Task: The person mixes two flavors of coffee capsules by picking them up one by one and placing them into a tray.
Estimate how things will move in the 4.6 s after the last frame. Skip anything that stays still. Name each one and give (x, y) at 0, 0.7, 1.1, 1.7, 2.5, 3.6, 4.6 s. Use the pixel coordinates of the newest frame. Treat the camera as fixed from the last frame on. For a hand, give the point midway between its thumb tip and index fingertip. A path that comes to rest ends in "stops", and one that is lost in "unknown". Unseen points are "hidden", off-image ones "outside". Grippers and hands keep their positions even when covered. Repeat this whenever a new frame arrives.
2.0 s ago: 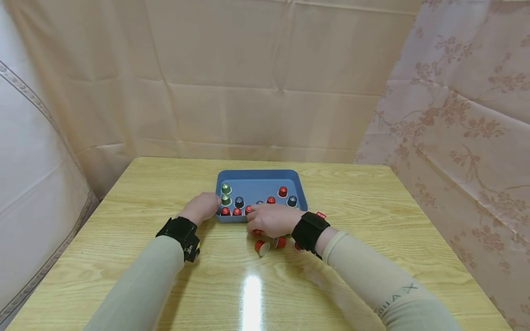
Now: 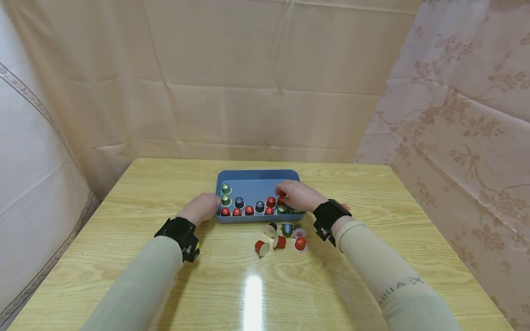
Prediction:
red coffee capsule: (262, 248) (262, 248) (262, 248) (257, 244) (261, 208) (293, 185) hidden
right hand: (279, 198) (259, 211) (251, 234) (254, 249) (258, 214) (290, 187) (277, 198)

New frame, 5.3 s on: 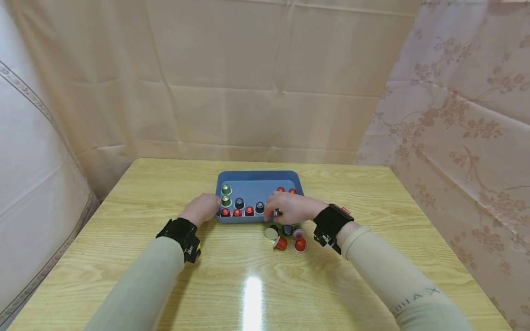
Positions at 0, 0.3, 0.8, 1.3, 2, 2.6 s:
dark blue coffee capsule: (272, 233) (272, 233) (275, 232) (273, 226) (271, 203) (273, 192)

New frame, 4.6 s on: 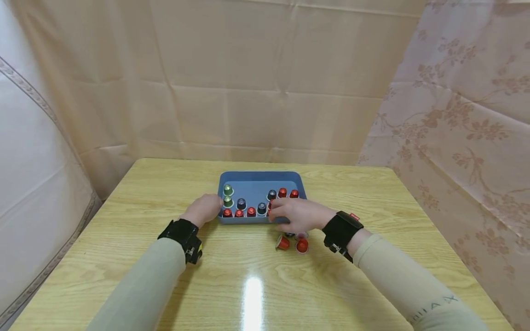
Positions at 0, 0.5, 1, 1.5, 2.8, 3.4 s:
red coffee capsule: (283, 244) (283, 244) (279, 244) (278, 244) (267, 199) (264, 193)

